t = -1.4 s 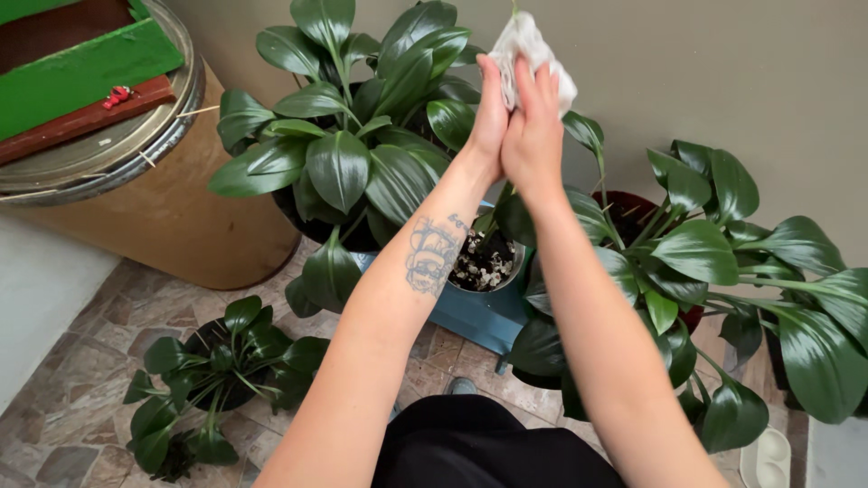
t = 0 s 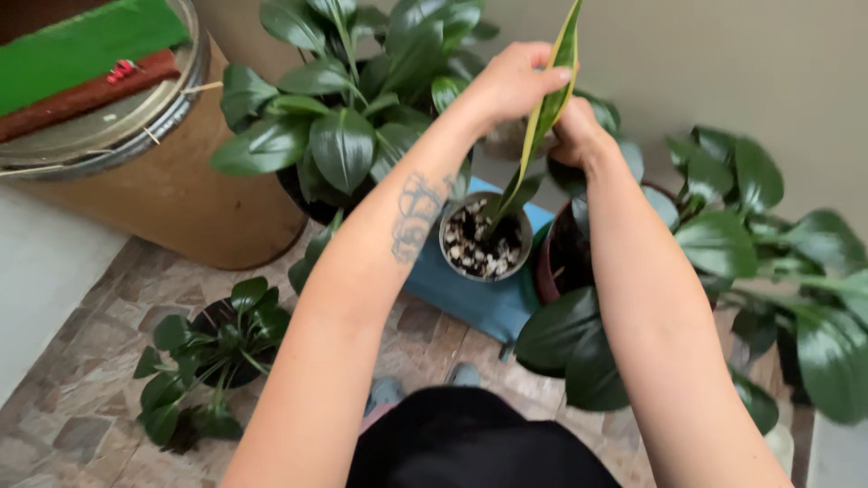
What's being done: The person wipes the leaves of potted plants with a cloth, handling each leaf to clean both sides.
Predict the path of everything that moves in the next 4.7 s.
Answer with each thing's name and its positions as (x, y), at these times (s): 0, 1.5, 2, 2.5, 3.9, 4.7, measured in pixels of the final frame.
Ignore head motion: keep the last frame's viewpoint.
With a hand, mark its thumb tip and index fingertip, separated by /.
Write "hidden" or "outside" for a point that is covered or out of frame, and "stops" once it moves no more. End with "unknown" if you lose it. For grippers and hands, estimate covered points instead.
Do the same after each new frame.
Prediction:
white cloth: (515, 136) outside outside outside (436, 200) (394, 139)
left hand: (569, 75)/(572, 71) (578, 78)/(507, 5) (585, 81)/(528, 18) (383, 164)/(379, 147) (370, 154)/(403, 133) (359, 162)/(405, 120)
right hand: (542, 91)/(532, 103) outside unknown

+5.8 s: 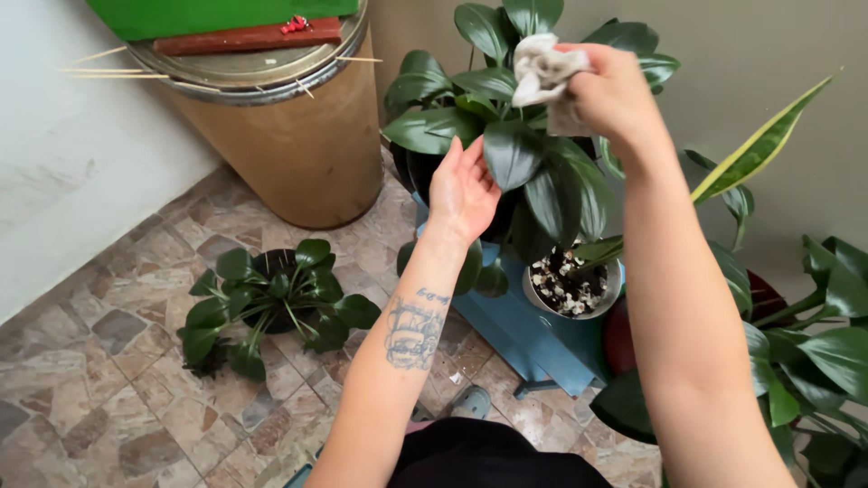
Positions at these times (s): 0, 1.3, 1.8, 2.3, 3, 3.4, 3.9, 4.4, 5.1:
white cloth: (548, 79) (544, 43) (479, 148) (600, 285) (587, 208) (524, 195) (492, 238) (490, 317) (580, 120)
left hand: (455, 138)/(491, 134) (421, 116)/(505, 97) (410, 108)/(501, 103) (435, 136)/(501, 139) (514, 228)/(514, 210) (490, 212)/(513, 209) (441, 213)/(504, 203) (438, 205)/(512, 201) (518, 190)/(552, 185)
right hand: (572, 75)/(553, 47) (572, 67)/(543, 37) (508, 180)/(481, 151) (635, 270)/(623, 252) (604, 205)/(595, 182) (551, 201)/(536, 200) (523, 269)/(501, 238) (541, 335)/(506, 307) (603, 122)/(585, 97)

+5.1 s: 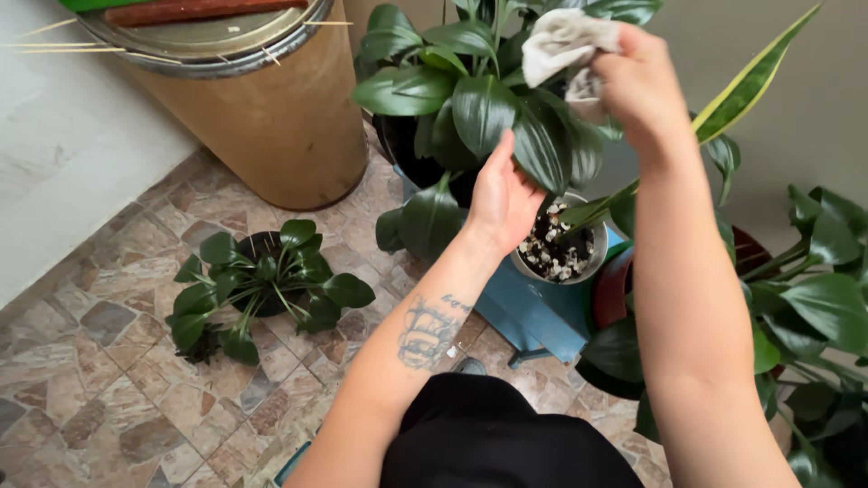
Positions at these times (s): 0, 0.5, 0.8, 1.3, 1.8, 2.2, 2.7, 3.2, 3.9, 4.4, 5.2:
white cloth: (567, 54) (521, 105) (553, 159) (645, 178) (682, 122) (549, 147) (637, 226) (593, 206) (605, 260) (563, 321) (592, 315)
left hand: (506, 135)/(541, 129) (475, 113)/(546, 97) (473, 116)/(541, 100) (472, 119)/(547, 113) (548, 186)/(559, 159) (513, 159)/(552, 138) (547, 182)/(580, 185) (595, 215)/(589, 204) (591, 239)/(592, 230) (635, 287)/(638, 280) (547, 337)/(561, 260)
right hand: (591, 55)/(571, 29) (562, 128)/(524, 101) (599, 183)/(551, 163) (693, 177)/(653, 162) (713, 118)/(684, 94) (596, 168)/(567, 129) (663, 223)/(650, 180) (658, 242)/(665, 210) (629, 267)/(608, 237) (609, 305)/(621, 261) (674, 262)/(653, 274)

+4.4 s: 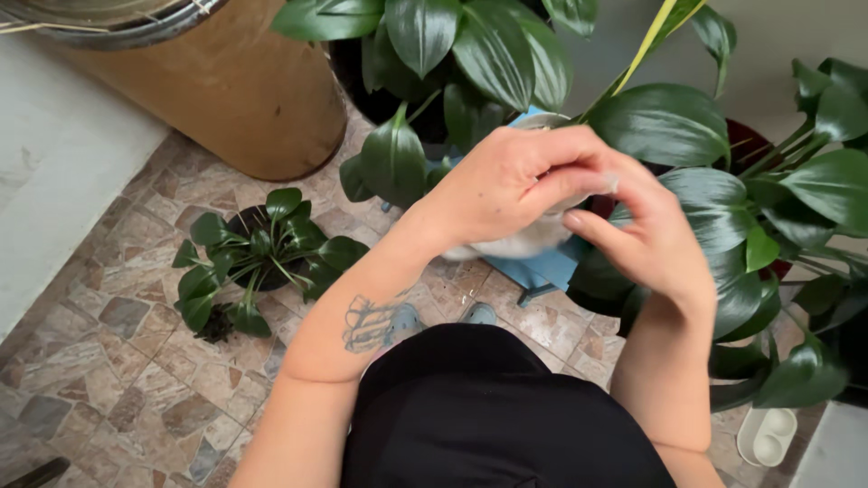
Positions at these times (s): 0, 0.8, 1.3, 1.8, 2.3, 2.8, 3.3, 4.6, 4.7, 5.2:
white cloth: (529, 239) (569, 233) (488, 252) (431, 252) (431, 243) (478, 245) (486, 259) (455, 225) (457, 221) (556, 160)
left hand: (594, 182)/(598, 175) (524, 265)/(528, 180) (416, 286)/(431, 262) (275, 215)/(369, 186) (359, 208)/(342, 155) (418, 235)/(406, 231) (468, 223)/(449, 222) (431, 205)/(451, 187) (435, 196)/(458, 182) (510, 134)/(516, 120)
right hand: (579, 215)/(587, 166) (647, 159)/(627, 177) (606, 186)/(586, 199) (557, 218)/(546, 216) (514, 273)/(533, 209) (535, 225)/(534, 235) (503, 222)/(480, 232) (482, 212)/(476, 187) (487, 204)/(476, 179) (564, 152)/(556, 119)

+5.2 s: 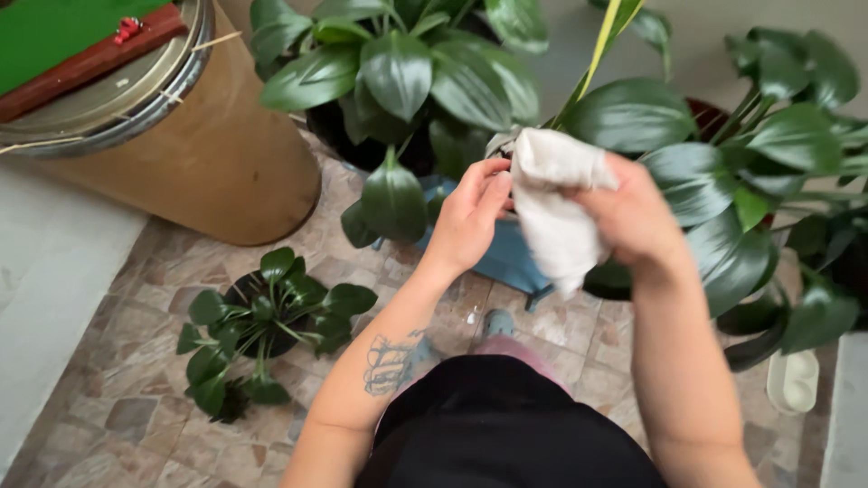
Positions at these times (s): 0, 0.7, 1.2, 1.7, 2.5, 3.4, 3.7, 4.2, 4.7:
white cloth: (559, 201) (473, 23) outside (471, 30) (603, 79) outside outside outside outside
left hand: (510, 185)/(510, 168) (504, 102)/(509, 98) (481, 91)/(488, 80) (462, 66)/(477, 38) (465, 81)/(488, 48) outside outside (466, 9)/outside (462, 32)/(468, 16)
right hand: (566, 193)/(551, 164) (487, 26)/outside outside (484, 49)/(460, 31) (597, 58)/(570, 72) outside outside outside outside

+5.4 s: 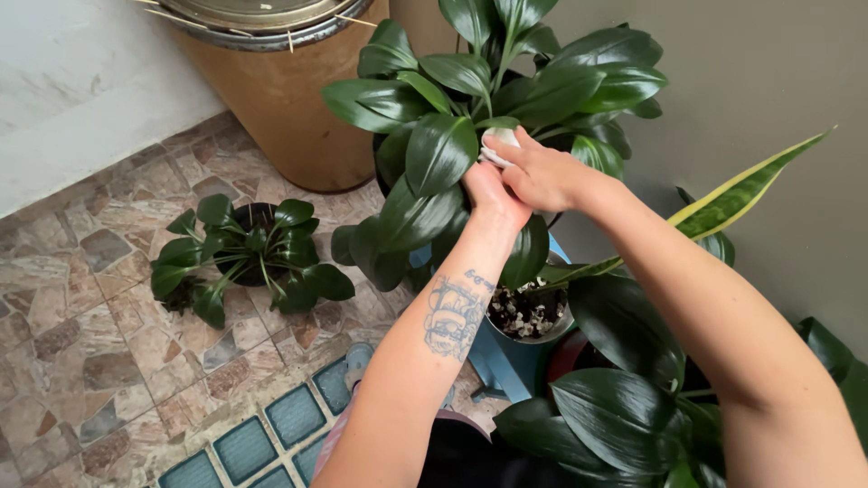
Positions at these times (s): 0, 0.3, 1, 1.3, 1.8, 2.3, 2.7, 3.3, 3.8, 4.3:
white cloth: (499, 144) (519, 169) (607, 159) (564, 122) (513, 130) (504, 137) (587, 163) (640, 194) (595, 137) (586, 156)
left hand: (468, 140)/(506, 126) (468, 138)/(503, 126) (489, 136)/(510, 123) (492, 131)/(497, 120) (467, 126)/(513, 110) (457, 128)/(508, 109) (466, 126)/(515, 121) (575, 159)/(606, 178) (536, 135)/(593, 131) (524, 135)/(598, 138)
right hand: (510, 173)/(491, 135) (536, 195)/(507, 154) (629, 138)/(590, 123) (569, 90)/(552, 75) (485, 121)/(485, 115) (510, 153)/(493, 138) (585, 148)/(566, 148) (650, 172)/(636, 167) (606, 144)/(598, 121) (588, 200)/(576, 159)

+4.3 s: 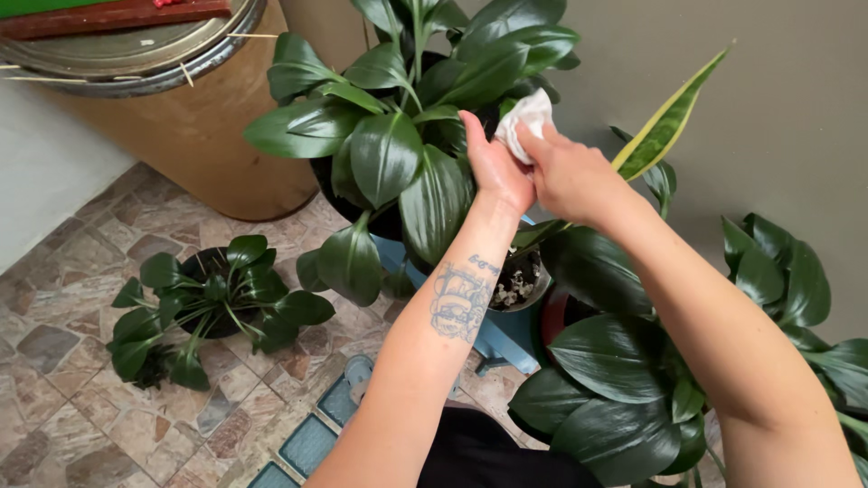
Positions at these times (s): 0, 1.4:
white cloth: (525, 122) (462, 190)
left hand: (459, 114)/(532, 99) (390, 306)/(404, 295)
right hand: (538, 166)/(516, 127) (479, 166)/(459, 167)

